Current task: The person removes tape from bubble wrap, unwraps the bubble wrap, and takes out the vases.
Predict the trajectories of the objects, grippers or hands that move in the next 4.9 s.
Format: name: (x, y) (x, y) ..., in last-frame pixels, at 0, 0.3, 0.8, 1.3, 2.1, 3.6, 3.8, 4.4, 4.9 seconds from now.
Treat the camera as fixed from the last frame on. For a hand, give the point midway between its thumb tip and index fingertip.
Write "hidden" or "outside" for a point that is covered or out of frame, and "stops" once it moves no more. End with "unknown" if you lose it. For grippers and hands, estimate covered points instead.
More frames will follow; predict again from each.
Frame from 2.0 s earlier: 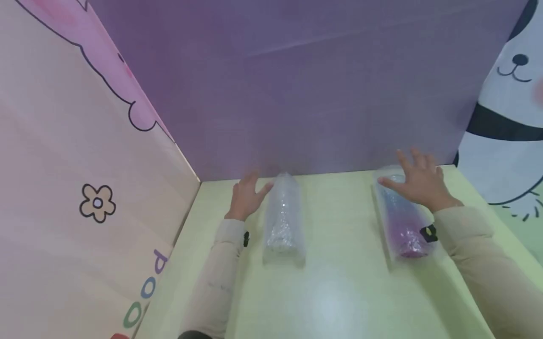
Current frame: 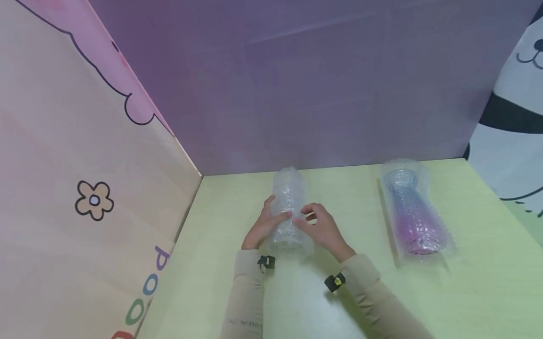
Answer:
right hand: (299, 215) (300, 215) (304, 214) (307, 213) (310, 213) (320, 215) (324, 214) (332, 215) (335, 217)

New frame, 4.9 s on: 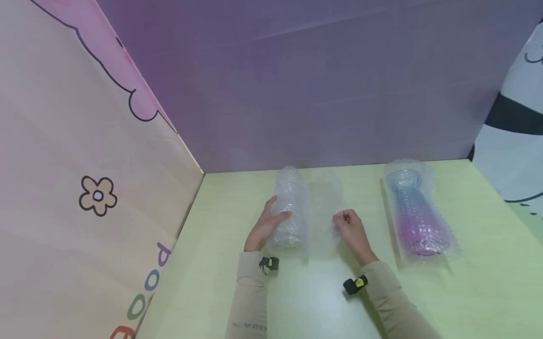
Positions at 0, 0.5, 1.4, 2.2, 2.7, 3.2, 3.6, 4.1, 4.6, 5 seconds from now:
right hand: (337, 216) (339, 218) (342, 222) (342, 214) (318, 220) (318, 221) (319, 225) (317, 235) stops

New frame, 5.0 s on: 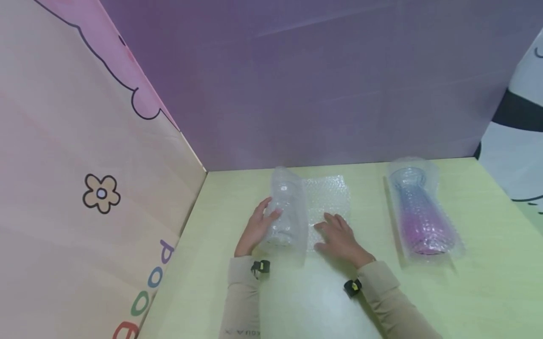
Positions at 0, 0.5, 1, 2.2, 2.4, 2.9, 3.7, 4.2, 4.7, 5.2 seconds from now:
bubble wrap sheet: (304, 213) (305, 213) (307, 213) (307, 213) (308, 213) (308, 211) (302, 211) (296, 212) (291, 212) (287, 212)

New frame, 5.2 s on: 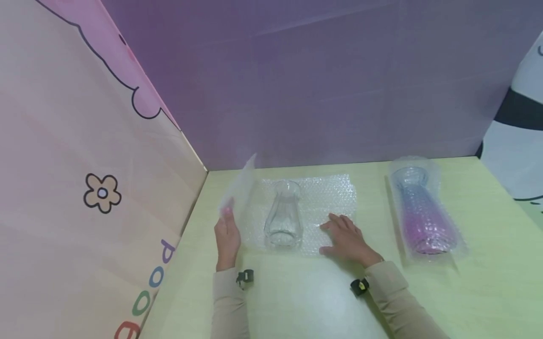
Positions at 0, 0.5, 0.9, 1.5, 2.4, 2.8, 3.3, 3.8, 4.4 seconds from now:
left hand: (230, 204) (225, 205) (222, 206) (216, 211) (208, 215) (214, 214) (248, 217) (255, 221) (257, 223)

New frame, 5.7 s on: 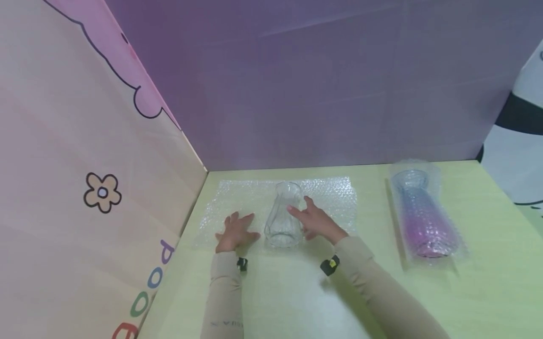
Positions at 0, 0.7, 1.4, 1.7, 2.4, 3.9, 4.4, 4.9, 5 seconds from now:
right hand: (299, 200) (294, 203) (289, 207) (289, 206) (288, 205) (291, 207) (294, 208) stops

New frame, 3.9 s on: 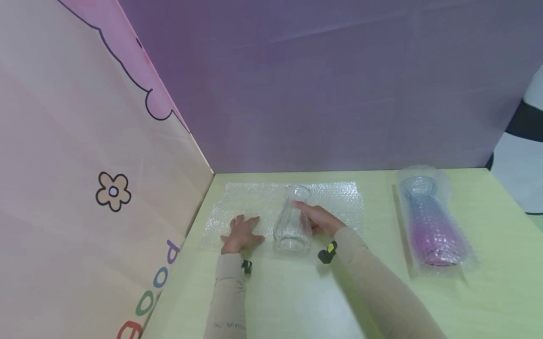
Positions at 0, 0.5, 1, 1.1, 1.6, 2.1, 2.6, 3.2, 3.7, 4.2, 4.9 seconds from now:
clear glass vase: (294, 218) (296, 219) (298, 219) (298, 219) (299, 218) (301, 217) (302, 217) (303, 216) (303, 212) (306, 206) (309, 199)
right hand: (297, 210) (300, 212) (302, 211) (302, 210) (305, 211) (307, 210) (309, 210) (311, 208) (312, 206) (313, 201) (314, 196)

